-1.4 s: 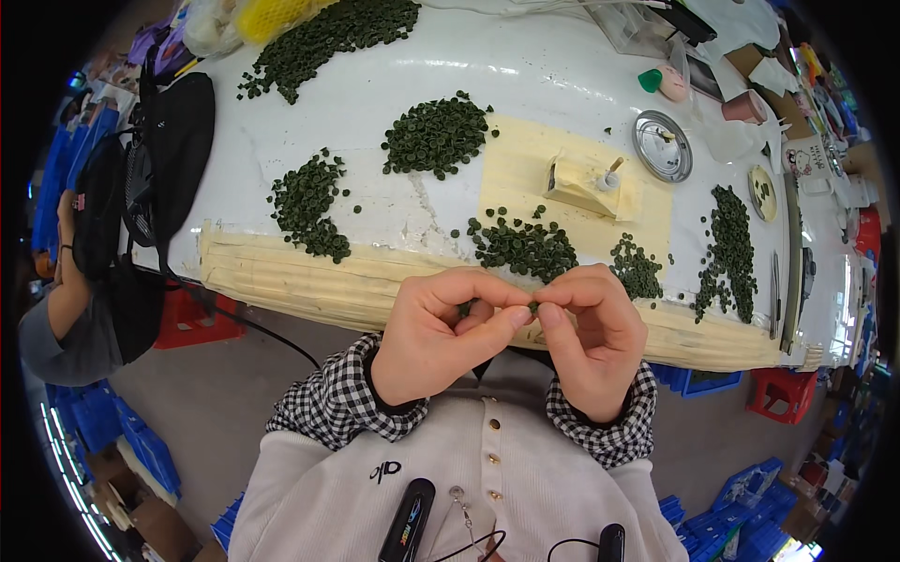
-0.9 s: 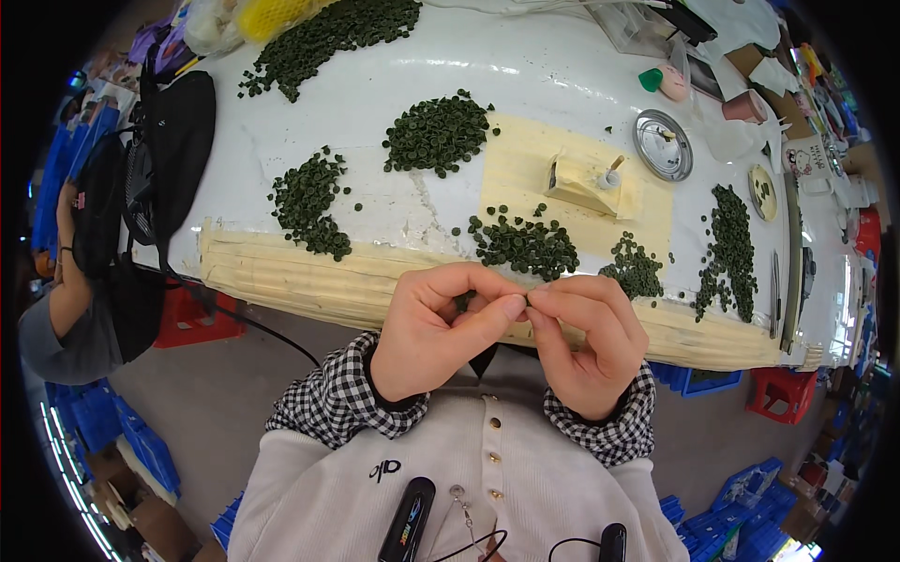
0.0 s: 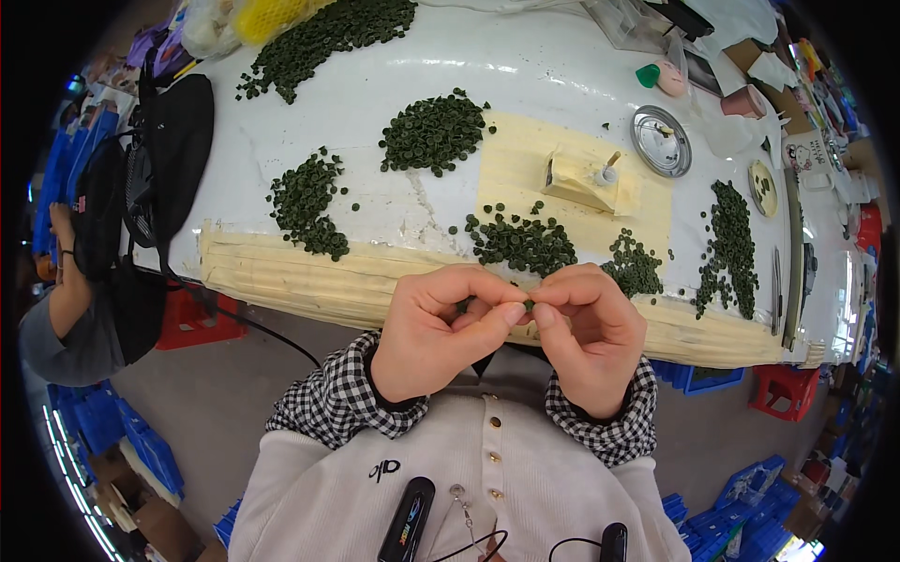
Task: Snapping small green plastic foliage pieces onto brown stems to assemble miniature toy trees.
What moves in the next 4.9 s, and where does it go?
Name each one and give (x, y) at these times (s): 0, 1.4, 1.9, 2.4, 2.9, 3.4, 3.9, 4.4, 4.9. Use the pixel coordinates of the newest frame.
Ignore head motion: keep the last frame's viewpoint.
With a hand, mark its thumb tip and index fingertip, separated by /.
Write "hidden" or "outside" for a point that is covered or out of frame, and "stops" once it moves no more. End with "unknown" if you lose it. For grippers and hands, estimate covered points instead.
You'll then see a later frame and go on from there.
handful of green foliage pieces: (461, 306) (436, 258) (440, 259) hidden hidden hidden hidden hidden hidden
small green plastic foliage piece: hidden hidden hidden hidden hidden (514, 308) (510, 301) (510, 293) (515, 290)
left hand: (510, 312)/(519, 303) (427, 274)/(440, 196) (422, 237)/(473, 199) (494, 277)/(541, 275) (505, 328)/(526, 336) (496, 312)/(517, 306) (496, 307)/(517, 294) (492, 295)/(513, 283) (498, 293)/(517, 285)
right hand: (540, 311)/(541, 295) (546, 292)/(562, 285) (619, 286)/(629, 280) (531, 319)/(538, 289) (526, 350)/(528, 328) (633, 285)/(641, 277) (643, 283)/(649, 274) stops

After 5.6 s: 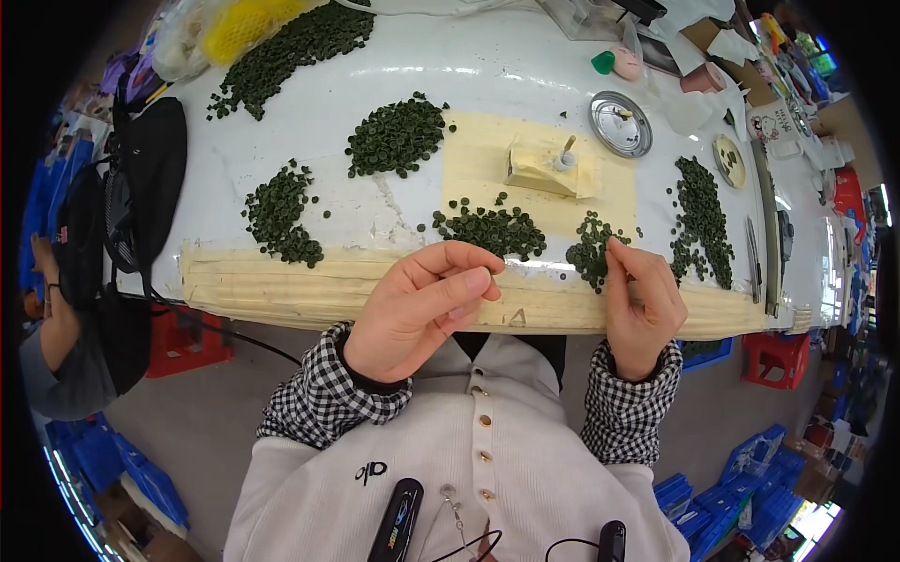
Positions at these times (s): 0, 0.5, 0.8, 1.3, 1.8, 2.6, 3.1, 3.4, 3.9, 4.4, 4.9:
small green plastic foliage piece: (491, 273) (497, 271) (501, 271) (522, 283) (516, 280) (512, 292) (517, 290) (515, 293) (512, 294) hidden hidden
left hand: (473, 273)/(493, 263) (477, 274)/(498, 264) (486, 273)/(506, 260) (510, 290)/(526, 268) (502, 290)/(516, 271) (494, 288)/(516, 299) (502, 291)/(515, 294) (499, 303)/(504, 302) (497, 301)/(503, 296) (471, 272)/(477, 258) (438, 252)/(448, 228)
right hand: (614, 258)/(620, 241) (617, 260)/(623, 252) (608, 265)/(616, 252) (548, 292)/(550, 280) (533, 285)/(543, 270) (533, 301)/(532, 290) (530, 298)/(534, 284) (529, 304)/(532, 289) (519, 302)/(522, 288) (559, 277)/(564, 259) (607, 285)/(615, 279)

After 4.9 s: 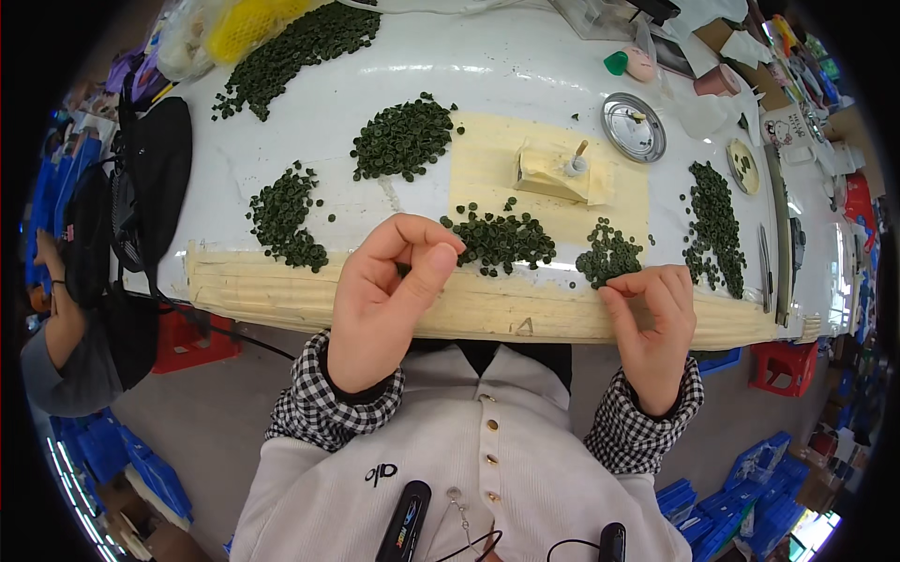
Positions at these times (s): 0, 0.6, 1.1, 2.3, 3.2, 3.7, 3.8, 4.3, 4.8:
handful of green foliage pieces: hidden hidden hidden (453, 295) (443, 301) (455, 308) (455, 309) (449, 310) (448, 313)
small green plastic foliage piece: hidden hidden hidden (508, 295) (512, 299) (522, 320) (523, 316) stops
left hand: (444, 259)/(455, 234) (412, 243)/(452, 238) (454, 254)/(487, 243) (489, 297)/(508, 280) (498, 310)/(501, 286) (507, 321)/(517, 308) (507, 321)/(518, 311) (507, 316)/(515, 308) (504, 323)/(509, 314)
right hand: (617, 293)/(625, 288) (625, 270)/(631, 266) (606, 282)/(609, 267) (532, 308)/(537, 293) (524, 309)/(532, 294) (527, 323)/(535, 309) (531, 318)/(537, 307) (532, 314)/(532, 300) (533, 317)/(531, 301)

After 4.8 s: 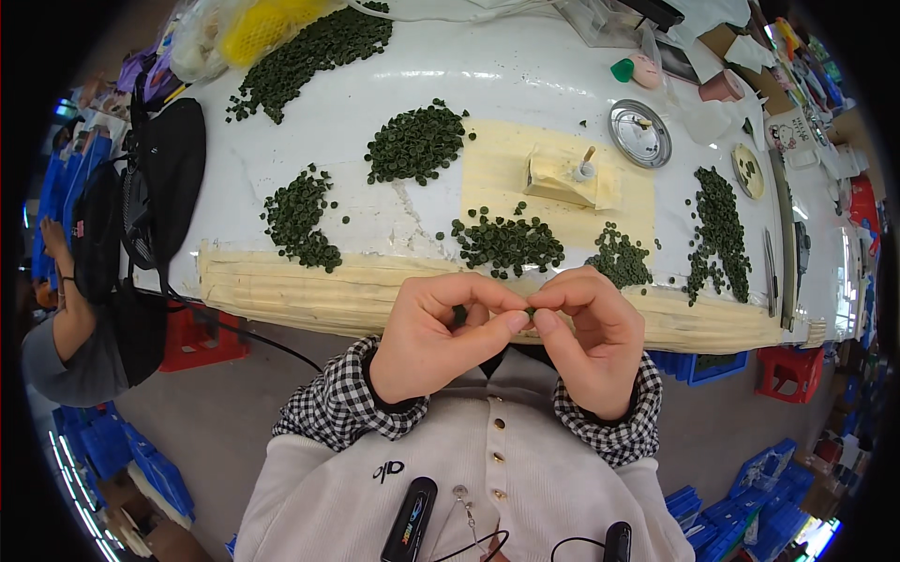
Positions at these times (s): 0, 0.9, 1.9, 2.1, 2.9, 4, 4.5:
handful of green foliage pieces: (458, 313) (456, 312) (445, 288) (442, 283) hidden hidden hidden
left hand: (513, 323)/(518, 315) (506, 315)/(513, 310) (435, 265)/(458, 232) (417, 261)/(453, 243) (445, 262)/(478, 273) (487, 291)/(516, 279) (490, 285)/(512, 282)
right hand: (541, 318)/(540, 302) (533, 317)/(534, 300) (619, 276)/(624, 271) (633, 274)/(638, 267) (620, 276)/(622, 264) (565, 308)/(564, 285) (551, 321)/(553, 304)

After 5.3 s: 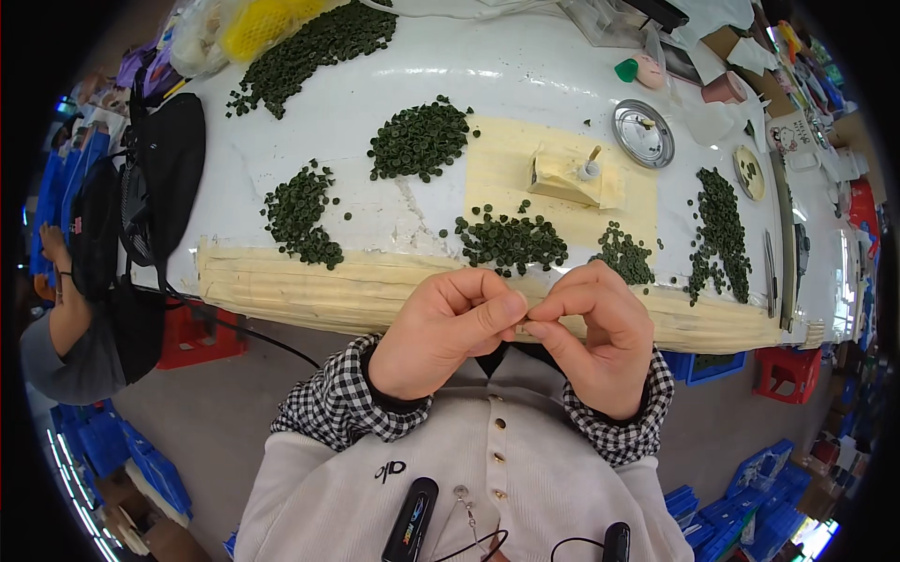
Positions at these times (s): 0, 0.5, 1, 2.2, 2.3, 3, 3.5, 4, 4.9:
small green plastic foliage piece: hidden hidden (534, 318) (528, 298) (522, 288) hidden hidden hidden hidden
left hand: (512, 294)/(511, 320) (524, 317)/(524, 333) (516, 322)/(527, 320) (510, 303)/(519, 298) (505, 292)/(513, 289) (457, 255)/(494, 241) (456, 250)/(492, 280) (472, 264)/(494, 273) (527, 313)/(537, 311)
right hand: (534, 326)/(542, 312) (539, 334)/(542, 314) (547, 322)/(540, 311) (549, 308)/(549, 286) (569, 299)/(571, 275) (613, 283)/(622, 275) (621, 268)/(626, 263) (614, 282)/(619, 269) (554, 319)/(560, 308)

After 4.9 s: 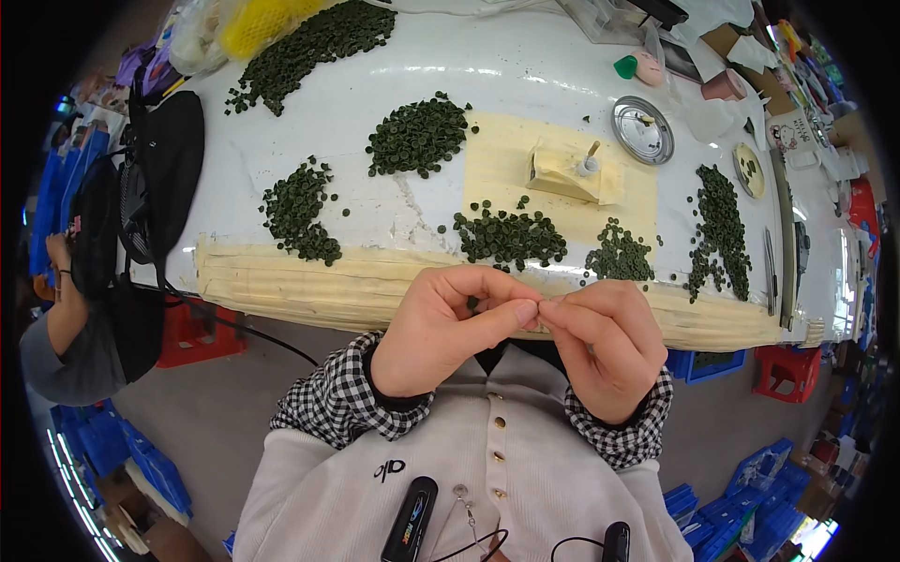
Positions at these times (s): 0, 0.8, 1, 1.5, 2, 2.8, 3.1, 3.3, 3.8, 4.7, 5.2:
small green plastic foliage piece: hidden (532, 301) (529, 300) (537, 301) (531, 291) (529, 294) (528, 295) (527, 296) (532, 306) (539, 322) (542, 332)
left hand: (525, 309)/(535, 307) (520, 298)/(522, 302) (518, 297)/(522, 300) (523, 300)/(525, 300) (514, 290)/(521, 288) (498, 277)/(521, 272) (501, 284)/(524, 276) (506, 296)/(526, 282) (514, 301)/(529, 289) (522, 321)/(533, 318) (523, 324)/(529, 324)
right hand: (553, 315)/(559, 304) (547, 308)/(551, 295) (544, 304)/(547, 292) (552, 298)/(559, 295) (553, 309)/(555, 292) (559, 297)/(569, 290) (556, 298)/(569, 290) (555, 300)/(566, 294) (545, 308)/(555, 300) (549, 328)/(555, 315) (552, 338)/(557, 324)

